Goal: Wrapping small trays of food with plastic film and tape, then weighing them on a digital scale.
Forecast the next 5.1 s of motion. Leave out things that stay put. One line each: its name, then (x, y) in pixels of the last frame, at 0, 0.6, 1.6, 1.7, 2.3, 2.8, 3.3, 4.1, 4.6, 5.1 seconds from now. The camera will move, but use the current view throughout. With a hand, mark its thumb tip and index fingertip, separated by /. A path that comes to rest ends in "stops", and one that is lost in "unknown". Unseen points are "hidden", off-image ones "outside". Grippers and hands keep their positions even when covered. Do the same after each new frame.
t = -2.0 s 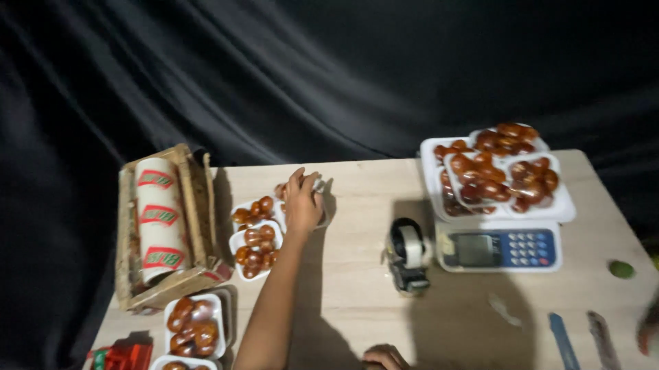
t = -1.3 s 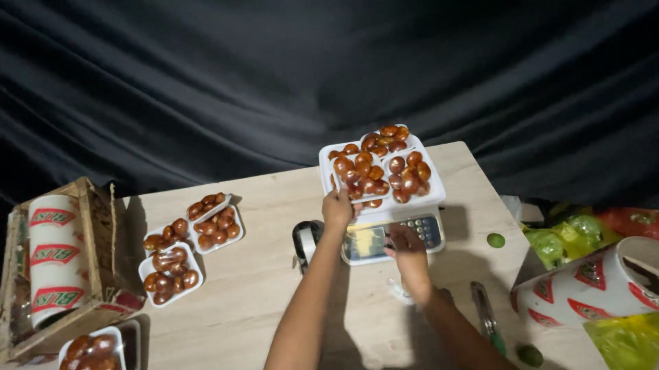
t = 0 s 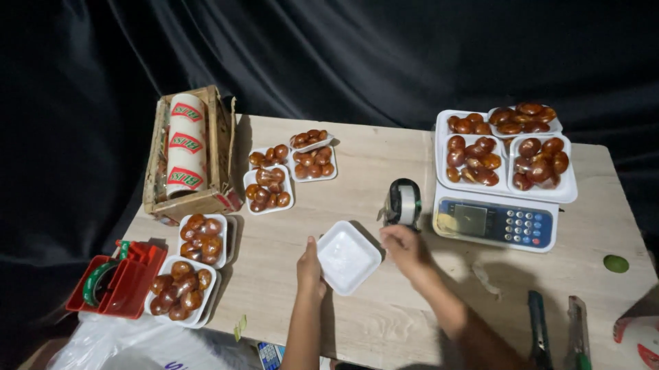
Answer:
white foam tray of tomatoes: (348, 257) (325, 264) (308, 272) (304, 270) (288, 265) (281, 272) (290, 262) (295, 252) (306, 249) (315, 248)
left hand: (311, 238)/(325, 241) (324, 274)/(320, 264) (281, 274)/(295, 263) (277, 273)/(291, 261) (262, 270)/(276, 258) (255, 278)/(268, 264) (268, 267)/(280, 253) (267, 261)/(278, 247) (284, 265)/(292, 249) (294, 266)/(301, 250)
right hand: (386, 236)/(381, 234) (378, 245)/(352, 260) (355, 267)/(350, 246) (358, 273)/(349, 261) (346, 270)/(343, 256) (328, 258)/(326, 248) (332, 247)/(325, 228) (342, 246)/(344, 249) (347, 235)/(343, 226) (352, 220)/(352, 201)

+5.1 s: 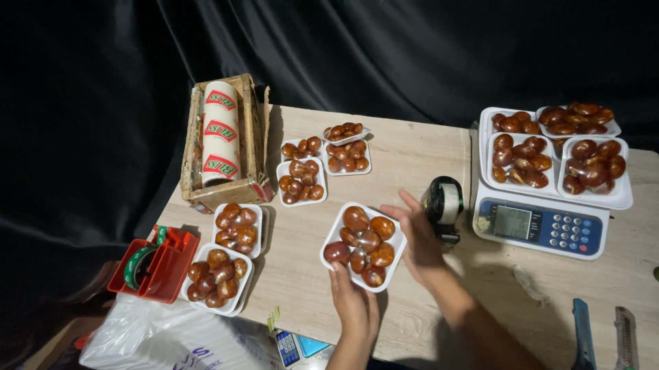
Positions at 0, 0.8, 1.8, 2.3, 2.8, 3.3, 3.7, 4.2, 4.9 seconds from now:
white foam tray of tomatoes: (364, 246) (386, 234) (394, 250) (396, 260) (397, 259) (398, 265) (402, 269) (399, 272) (404, 263)
left hand: (336, 263)/(340, 246) (372, 258)/(363, 250) (366, 249)/(372, 250) (374, 244)/(370, 254) (359, 234)/(365, 241) (356, 234)/(357, 238) (357, 235)/(360, 247) (371, 238)/(361, 244) (384, 249)/(383, 252)
right hand: (401, 219)/(394, 199) (417, 230)/(398, 220) (425, 237)/(413, 229) (417, 249)/(407, 242) (415, 255)/(407, 245) (416, 259)/(409, 250) (428, 259)/(418, 251) (432, 257)/(423, 252) (434, 245)/(410, 239)

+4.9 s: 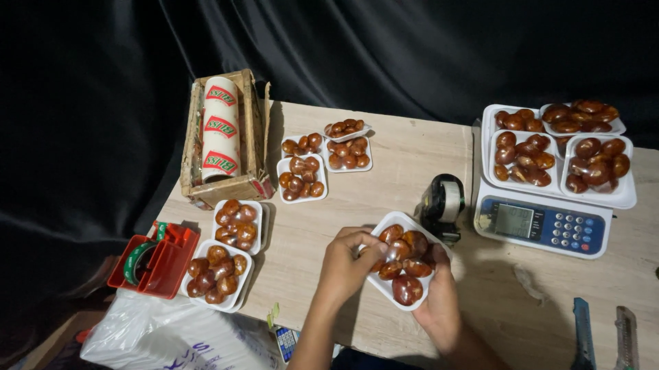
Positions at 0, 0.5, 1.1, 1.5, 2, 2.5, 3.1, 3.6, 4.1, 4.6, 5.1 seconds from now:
white foam tray of tomatoes: (405, 261) (407, 266) (403, 274) (399, 275) (401, 274) (404, 274) (405, 274) (405, 274) (399, 277) (401, 265) (407, 270)
left hand: (385, 247)/(384, 250) (367, 237)/(370, 244) (364, 243)/(365, 247) (372, 243)/(372, 250) (378, 264)/(379, 260) (381, 269)/(379, 269) (372, 261)/(372, 267) (364, 255)/(362, 263) (360, 253)/(364, 254) (366, 258)/(367, 263) (370, 279)/(373, 278)
right hand: (435, 243)/(411, 236) (435, 250)/(420, 245) (429, 260)/(415, 255) (426, 257)/(411, 256) (431, 259)/(414, 257) (433, 258)/(418, 259) (433, 257)/(418, 255) (435, 258)/(419, 257) (426, 259)/(419, 258) (438, 246)/(407, 239) (435, 239)/(402, 241)

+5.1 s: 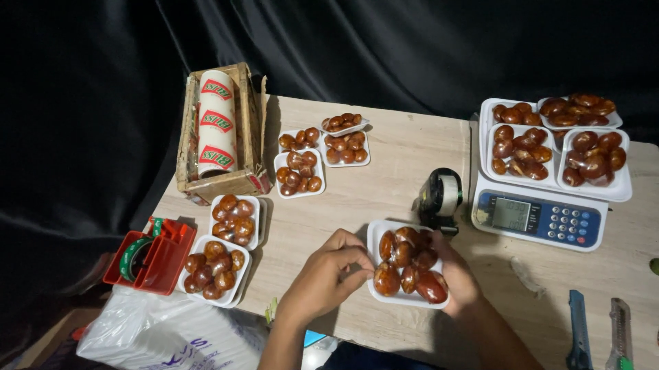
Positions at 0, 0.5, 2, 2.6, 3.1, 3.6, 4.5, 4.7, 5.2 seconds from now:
white foam tray of tomatoes: (408, 264) (405, 271) (396, 271) (402, 263) (407, 263) (412, 252) (374, 251) (362, 237) (359, 231)
piece of clear plastic film: hidden hidden hidden hidden (371, 260) (385, 286) hidden hidden (377, 251)
left hand: (371, 273)/(374, 273) (368, 277)/(366, 279) (331, 261)/(340, 260) (357, 261)/(362, 267) (360, 264)/(358, 270) (382, 310)/(374, 305) (356, 231)/(357, 226) (339, 225)/(342, 221) (332, 225)/(337, 223)
right hand: (436, 233)/(402, 236) (415, 246)/(399, 244) (412, 254)/(409, 245) (416, 251)/(420, 237) (428, 249)/(428, 239) (431, 237)/(431, 231) (402, 215)/(397, 210) (409, 227)/(405, 225) (384, 251)/(384, 247)

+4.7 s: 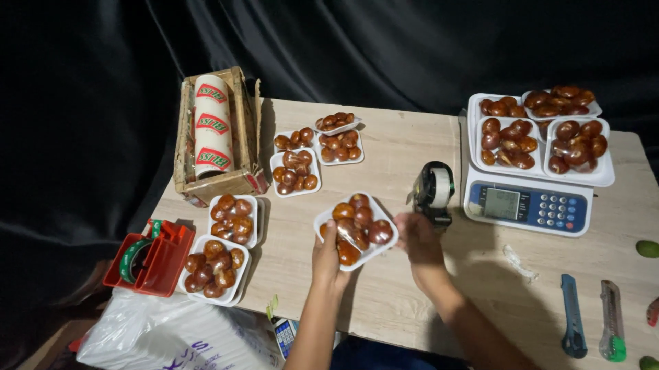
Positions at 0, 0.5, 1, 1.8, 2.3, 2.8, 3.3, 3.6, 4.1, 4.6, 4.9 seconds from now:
white foam tray of tomatoes: (355, 231) (352, 226) (346, 227) (316, 230) (335, 230) (344, 235) (351, 239) (367, 251) (390, 257) (403, 264) (408, 272)
piece of clear plastic film: hidden (371, 244) (379, 237) (388, 224) (376, 236) (373, 243) (371, 245) (395, 270) (414, 273) (429, 283) (432, 287)
left hand: (333, 219)/(335, 216) (326, 220)/(331, 219) (318, 220)/(331, 220) (293, 226)/(298, 226) (311, 222)/(312, 221) (321, 229)/(318, 228) (332, 230)/(326, 231) (350, 239)/(343, 236) (394, 256)/(362, 235) (400, 253)/(383, 242) (405, 257)/(392, 249)
right hand: (401, 219)/(396, 217) (377, 243)/(377, 239) (407, 238)/(410, 239) (464, 208)/(469, 211) (417, 237)/(419, 210) (388, 242)/(392, 245) (379, 254)/(380, 239) (399, 232)/(397, 229) (395, 248)/(393, 236) (414, 243)/(413, 244) (419, 238)/(415, 236)

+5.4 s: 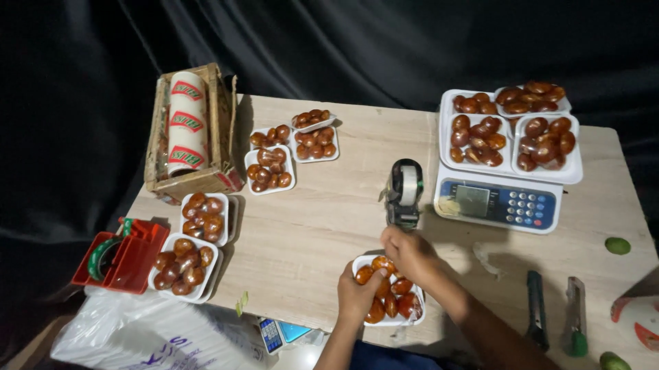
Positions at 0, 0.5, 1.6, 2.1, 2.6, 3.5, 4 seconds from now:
white foam tray of tomatoes: (389, 291) (404, 278) (359, 244) (331, 260) (332, 257) (369, 258) (369, 258)
wooden dispenser box with film roll: (191, 132) (191, 132) (191, 132) (191, 132) (191, 132) (195, 133) (204, 139)
piece of clear plastic film: (409, 298) (423, 305) (445, 263) (581, 240) (512, 266) hidden hidden
left hand: (382, 271)/(370, 262) (412, 265)/(390, 250) (355, 225)/(343, 233) (331, 247)/(312, 252) (335, 242)/(316, 252) (172, 158)/(144, 154) (173, 143)/(166, 153)
right hand: (393, 248)/(390, 250) (400, 243)/(398, 246) (473, 237)/(475, 240) (627, 219)/(615, 216) (514, 240)/(508, 238) unknown

